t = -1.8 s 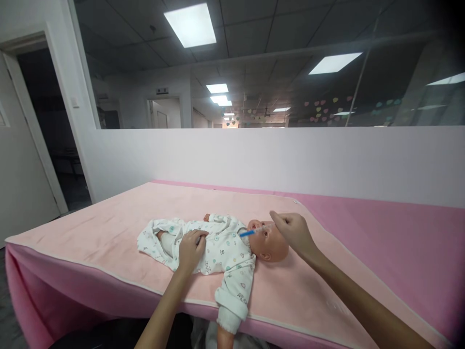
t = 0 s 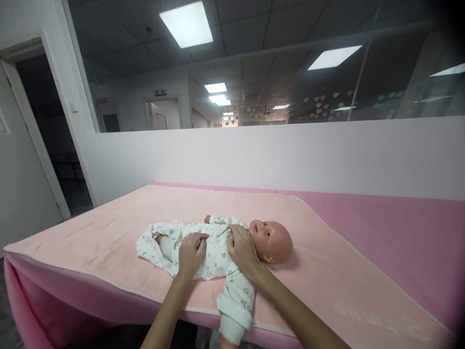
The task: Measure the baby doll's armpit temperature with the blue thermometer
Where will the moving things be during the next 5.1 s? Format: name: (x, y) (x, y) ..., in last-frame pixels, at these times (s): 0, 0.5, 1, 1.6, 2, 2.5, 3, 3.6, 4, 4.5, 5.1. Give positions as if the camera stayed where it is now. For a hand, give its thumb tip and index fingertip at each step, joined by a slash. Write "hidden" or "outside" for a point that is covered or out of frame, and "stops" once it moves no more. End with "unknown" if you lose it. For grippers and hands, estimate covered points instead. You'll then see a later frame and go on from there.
left hand: (201, 239)/(208, 237) (237, 222)/(243, 224) (235, 238)/(238, 226) (232, 235)/(234, 223) (231, 233)/(232, 222) (229, 235)/(231, 220) (230, 234)/(231, 221) (233, 236)/(235, 224) (232, 236)/(234, 221) (229, 232)/(232, 222) (218, 240)/(221, 240)
right hand: (234, 239)/(226, 230) (239, 239)/(232, 232) (241, 239)/(231, 232) (235, 236)/(228, 227) (234, 239)/(227, 228) (233, 236)/(227, 229) (233, 236)/(226, 234) (234, 239)/(227, 230) (234, 236)/(227, 231) (235, 238)/(227, 232) (222, 240)/(220, 241)

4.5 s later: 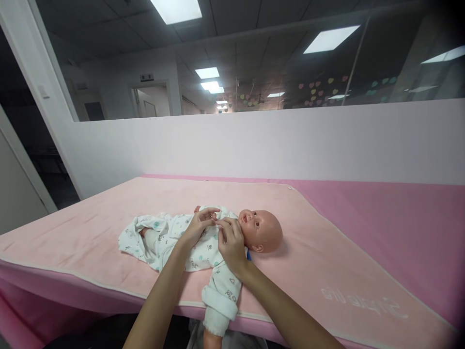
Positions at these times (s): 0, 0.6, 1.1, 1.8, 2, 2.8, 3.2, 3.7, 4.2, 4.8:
left hand: (216, 222)/(220, 211) (204, 230)/(208, 230) (200, 233)/(204, 233) (200, 235)/(204, 230) (199, 234)/(203, 230) (185, 239)/(187, 235) (180, 237)/(185, 236) (188, 242)/(187, 235) (185, 241)/(186, 236) (172, 220)/(174, 225)
right hand: (223, 227)/(214, 222) (210, 230)/(207, 231) (207, 235)/(203, 236) (206, 233)/(205, 231) (206, 232)/(206, 232) (208, 232)/(208, 235) (208, 232)/(208, 236) (209, 231)/(209, 236) (208, 231)/(208, 235) (216, 237)/(213, 228)

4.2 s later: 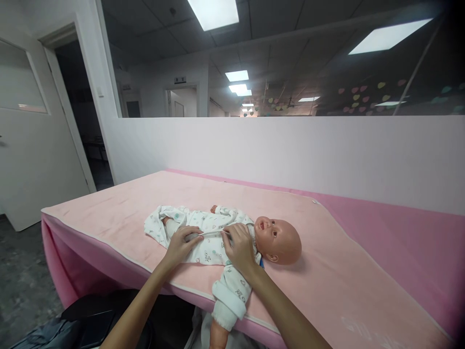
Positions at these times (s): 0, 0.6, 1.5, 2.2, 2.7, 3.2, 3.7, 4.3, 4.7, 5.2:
blue thermometer: (262, 264) (268, 261) (279, 257) hidden hidden hidden hidden hidden hidden hidden
white patterned doll onesie: (211, 243) (211, 241) (217, 242) (217, 243) (220, 245) stops
left hand: (201, 236)/(202, 232) (193, 215)/(193, 219) (228, 216)/(230, 217) (228, 216)/(232, 220) (231, 210)/(236, 209) (222, 216)/(226, 213) (227, 215)/(226, 213) (223, 216)/(225, 213) stops
right hand: (225, 231)/(224, 235) (232, 238)/(230, 229) (318, 289)/(313, 284) (240, 221)/(235, 219) (240, 222)/(235, 220) (239, 226)/(234, 227) (271, 217)/(269, 226) (290, 214)/(278, 215) (286, 218)/(274, 222) (286, 218)/(274, 224)

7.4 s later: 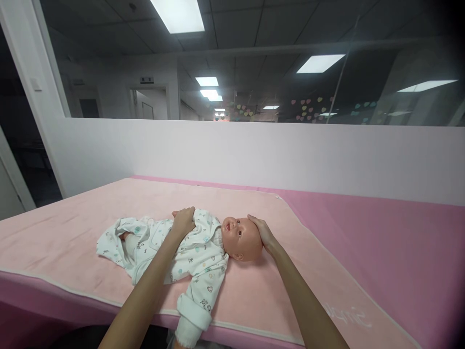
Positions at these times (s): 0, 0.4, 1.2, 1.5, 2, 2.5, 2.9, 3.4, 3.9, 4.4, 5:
blue thermometer: hidden hidden hidden hidden hidden hidden (225, 207) (225, 207) (222, 214) stops
left hand: (191, 220)/(193, 217) (191, 220)/(194, 217) (199, 215)/(201, 207) (207, 241)/(214, 228) (195, 211)/(198, 214) (195, 212)/(199, 213) (198, 215)/(202, 214) stops
right hand: (248, 215)/(242, 222) (248, 215)/(242, 220) (247, 215)/(241, 214) (247, 214)/(240, 217) (235, 215)/(232, 216) (206, 217)/(208, 225) (250, 210)/(245, 223) (249, 215)/(240, 217) (249, 215)/(241, 226) stops

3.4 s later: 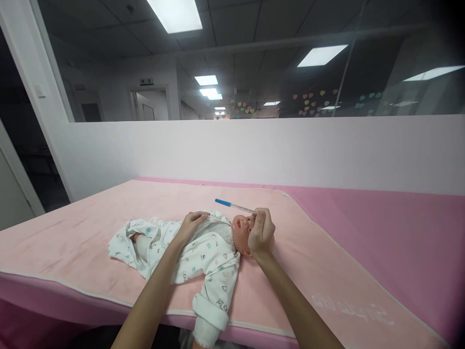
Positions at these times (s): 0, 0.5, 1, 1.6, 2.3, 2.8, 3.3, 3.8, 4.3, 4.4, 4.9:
blue thermometer: (235, 206) (233, 213) (232, 216) (232, 215) (257, 280) (247, 264) hidden hidden hidden hidden hidden
left hand: (207, 214)/(210, 214) (207, 215)/(210, 215) (207, 215)/(210, 215) (207, 215)/(210, 215) (213, 222)/(215, 222) (215, 231)/(216, 230) (211, 220)/(210, 222) (214, 229)/(216, 227) stops
right hand: (261, 213)/(251, 215) (261, 213)/(253, 224) (263, 214)/(251, 223) (262, 215)/(251, 223) (277, 289)/(275, 291) (256, 278)/(255, 289) (213, 236)/(211, 235) (216, 232)/(211, 232) stops

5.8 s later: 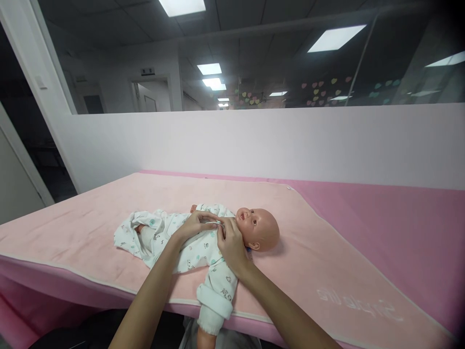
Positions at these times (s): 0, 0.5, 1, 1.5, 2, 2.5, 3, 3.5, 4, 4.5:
left hand: (218, 226)/(221, 220) (218, 226)/(221, 222) (216, 223)/(219, 222) (216, 224)/(216, 221) (216, 221)/(216, 222) (217, 222)/(218, 224) (217, 222)/(218, 224) (214, 217)/(217, 220) (207, 213)/(211, 214) (201, 232)/(205, 230)
right hand: (221, 225)/(216, 221) (221, 227)/(216, 221) (222, 226)/(216, 225) (224, 226)/(215, 225) (219, 228)/(213, 225) (219, 228)/(215, 225) (222, 229)/(214, 225) (223, 228)/(213, 220) (204, 230)/(203, 229) (208, 231)/(206, 232)

